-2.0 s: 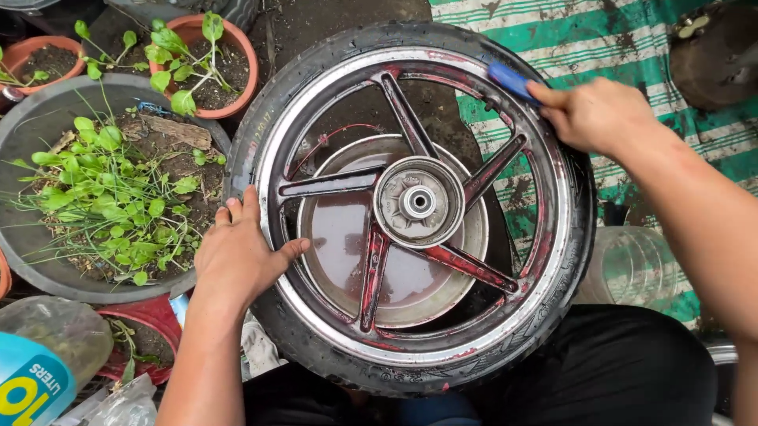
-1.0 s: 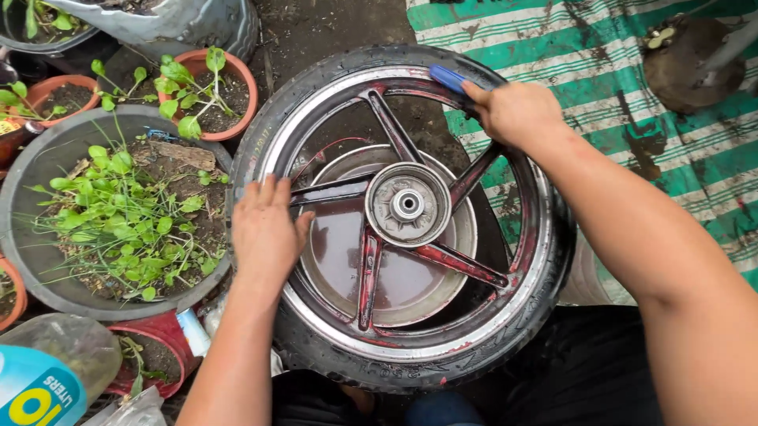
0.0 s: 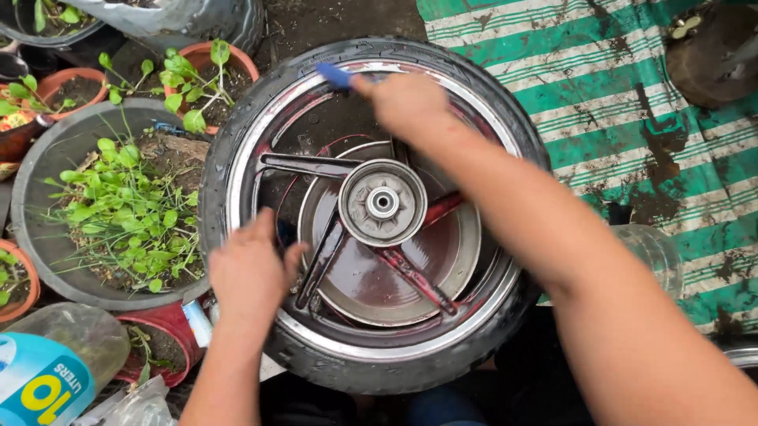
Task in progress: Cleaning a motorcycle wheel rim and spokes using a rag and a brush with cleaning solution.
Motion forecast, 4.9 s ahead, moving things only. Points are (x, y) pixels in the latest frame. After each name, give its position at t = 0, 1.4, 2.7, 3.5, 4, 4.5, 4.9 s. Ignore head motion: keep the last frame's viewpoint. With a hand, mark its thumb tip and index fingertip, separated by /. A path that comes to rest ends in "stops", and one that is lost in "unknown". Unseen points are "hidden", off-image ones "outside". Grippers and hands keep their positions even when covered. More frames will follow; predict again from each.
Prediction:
blue scrub brush: (339, 77) (455, 76) (432, 58) (287, 93) (515, 131) (466, 204) (436, 248)
left hand: (310, 246)/(261, 216) (261, 211)/(210, 201) (272, 210)/(213, 207) (273, 212)/(217, 207) (259, 218)/(211, 204) (379, 279)/(375, 271) (380, 266)/(376, 266)
right hand: (391, 98)/(355, 82) (480, 95)/(466, 74) (464, 73)/(451, 55) (333, 98)/(312, 89) (546, 180)/(528, 130) (444, 230)/(445, 230) (453, 250)/(452, 248)

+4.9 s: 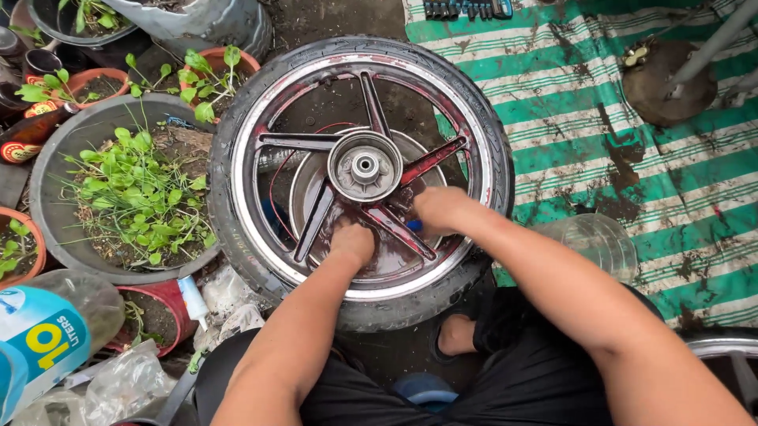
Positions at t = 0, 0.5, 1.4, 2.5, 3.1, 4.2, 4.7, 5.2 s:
blue scrub brush: (415, 224) (422, 223) (483, 140) (465, 93) (421, 76) (428, 213) (416, 228) (402, 215)
small brown wet rag: hidden hidden (355, 258) (366, 229) (367, 236) hidden hidden (364, 249)
left hand: (367, 247)/(363, 249) (373, 261)/(358, 250) (360, 254)/(348, 238) (331, 241)/(370, 239) (363, 258)/(329, 253) (379, 260)/(372, 246) (414, 261)/(392, 260) (395, 265)/(405, 269)
right hand: (430, 225)/(429, 225) (457, 234)/(451, 227) (503, 182)/(499, 168) (491, 131)/(486, 114) (452, 102)/(439, 85) (446, 228)/(432, 200) (442, 253)/(428, 222) (441, 249)/(429, 225)

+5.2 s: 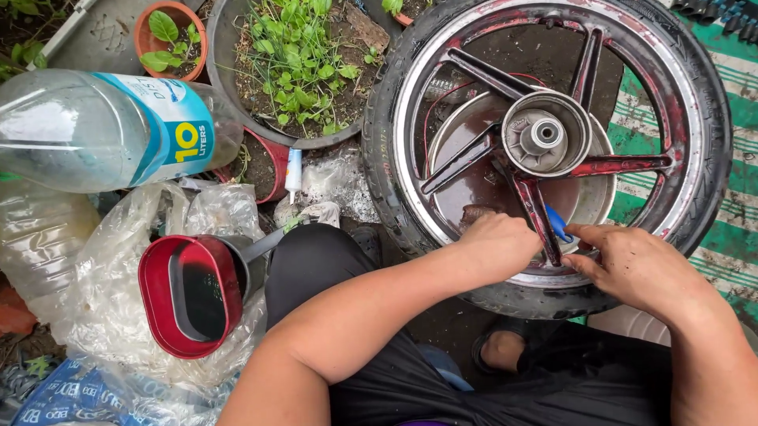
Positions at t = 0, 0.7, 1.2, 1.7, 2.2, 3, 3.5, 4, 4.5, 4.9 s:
small brown wet rag: (476, 215) (486, 201) stops
left hand: (509, 249)/(515, 258) (426, 153)/(410, 131) (434, 151)/(421, 131) (441, 153)/(426, 129) (442, 152)/(426, 130) (444, 155)/(429, 130) (441, 155)/(426, 128) (441, 155)/(427, 134) stops
right hand: (571, 261)/(568, 230) (568, 249)/(569, 220) (574, 252)/(574, 223) (580, 252)/(578, 223) (580, 250)/(578, 222) (580, 248)/(580, 220) (622, 222)/(628, 202) (611, 213)/(609, 200) (603, 211)/(595, 199) (600, 214)/(595, 206)

